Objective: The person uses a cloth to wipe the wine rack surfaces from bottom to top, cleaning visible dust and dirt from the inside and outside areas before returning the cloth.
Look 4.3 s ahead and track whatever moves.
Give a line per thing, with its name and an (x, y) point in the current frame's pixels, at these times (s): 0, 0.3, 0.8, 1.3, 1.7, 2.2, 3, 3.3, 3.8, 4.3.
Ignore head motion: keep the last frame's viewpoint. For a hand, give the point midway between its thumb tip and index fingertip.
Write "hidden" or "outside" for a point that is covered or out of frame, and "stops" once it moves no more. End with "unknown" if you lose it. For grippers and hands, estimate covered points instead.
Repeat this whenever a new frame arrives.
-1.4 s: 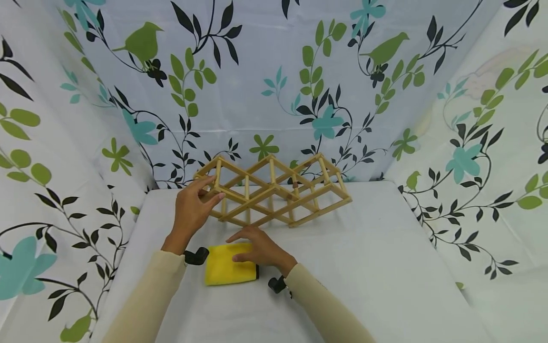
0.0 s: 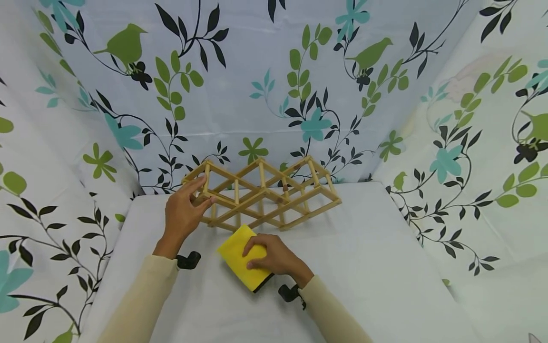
yellow cloth with black edge: (246, 258) (282, 226) (335, 202) (334, 200) (335, 198) (339, 202) (299, 219) (303, 215) (280, 206) (284, 204)
right hand: (240, 260) (275, 221) (330, 194) (329, 192) (330, 192) (332, 198) (294, 210) (297, 207) (274, 201) (277, 204)

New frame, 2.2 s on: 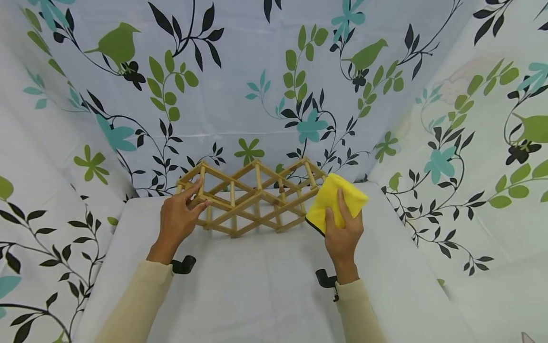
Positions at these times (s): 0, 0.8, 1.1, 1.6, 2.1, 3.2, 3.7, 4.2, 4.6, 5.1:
yellow cloth with black edge: (335, 203) (294, 221) (299, 216) (275, 207) (279, 206) (262, 209) (251, 214) (219, 208) (224, 213) (237, 219)
left hand: (202, 189) (203, 189) (202, 189) (202, 189) (203, 189) (203, 189) (198, 183) (201, 172) (203, 173) (205, 176)
right hand: (327, 199) (290, 211) (293, 208) (270, 202) (273, 205) (252, 208) (243, 212) (212, 205) (216, 210) (227, 215)

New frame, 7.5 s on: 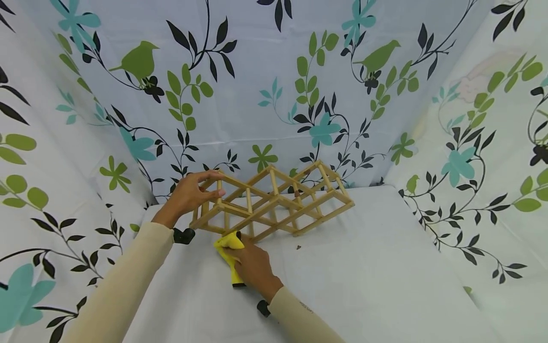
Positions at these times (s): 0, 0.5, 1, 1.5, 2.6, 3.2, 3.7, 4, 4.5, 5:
yellow cloth with black edge: (232, 255) (235, 254) (240, 250) (275, 240) (285, 241) (242, 250) (241, 252) (255, 256) (257, 255) (274, 246)
right hand: (223, 251) (233, 246) (237, 245) (264, 234) (282, 233) (237, 251) (238, 249) (249, 250) (254, 248) unknown

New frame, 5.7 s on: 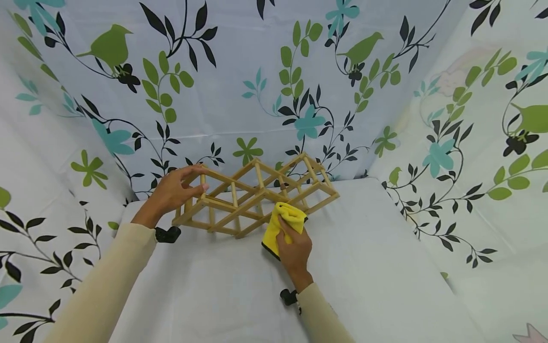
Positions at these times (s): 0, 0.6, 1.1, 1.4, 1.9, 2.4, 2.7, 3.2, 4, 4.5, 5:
yellow cloth with black edge: (283, 228) (278, 237) (289, 240) (333, 213) (293, 241) (323, 209) (339, 202) (333, 187) (339, 209) (342, 211) (346, 213)
wooden lattice wine rack: (258, 196) (258, 197) (257, 196) (257, 197) (258, 197) (258, 198) (260, 198) (259, 199) (260, 207) stops
left hand: (205, 180) (204, 179) (204, 179) (204, 179) (205, 180) (205, 179) (203, 182) (202, 197) stops
right hand: (274, 225) (273, 226) (282, 232) (323, 211) (288, 234) (318, 204) (330, 193) (325, 180) (329, 202) (332, 203) (335, 208)

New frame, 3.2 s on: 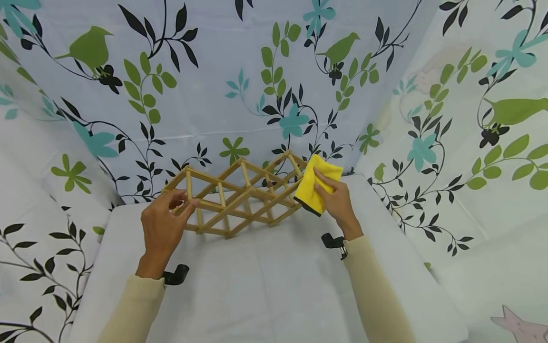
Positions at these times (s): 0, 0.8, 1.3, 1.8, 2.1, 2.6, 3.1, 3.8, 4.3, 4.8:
yellow cloth with black edge: (317, 184) (323, 205) (326, 206) (330, 209) (338, 190) (328, 189) (314, 172) (317, 166) (320, 174) (315, 158)
right hand: (309, 177) (313, 198) (316, 199) (319, 204) (324, 191) (318, 186) (303, 169) (302, 163) (306, 167) (301, 154)

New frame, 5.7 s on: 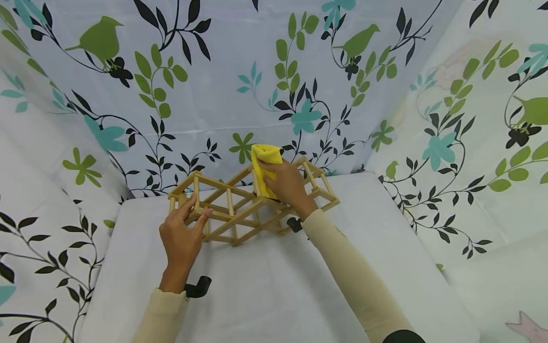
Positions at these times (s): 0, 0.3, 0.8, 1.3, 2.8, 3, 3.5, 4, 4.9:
yellow cloth with black edge: (266, 171) (284, 159) (292, 158) (289, 166) (275, 155) (250, 163) (228, 187) stops
right hand: (260, 169) (271, 161) (281, 158) (282, 156) (261, 158) (236, 164) (214, 184) (214, 181) (221, 189)

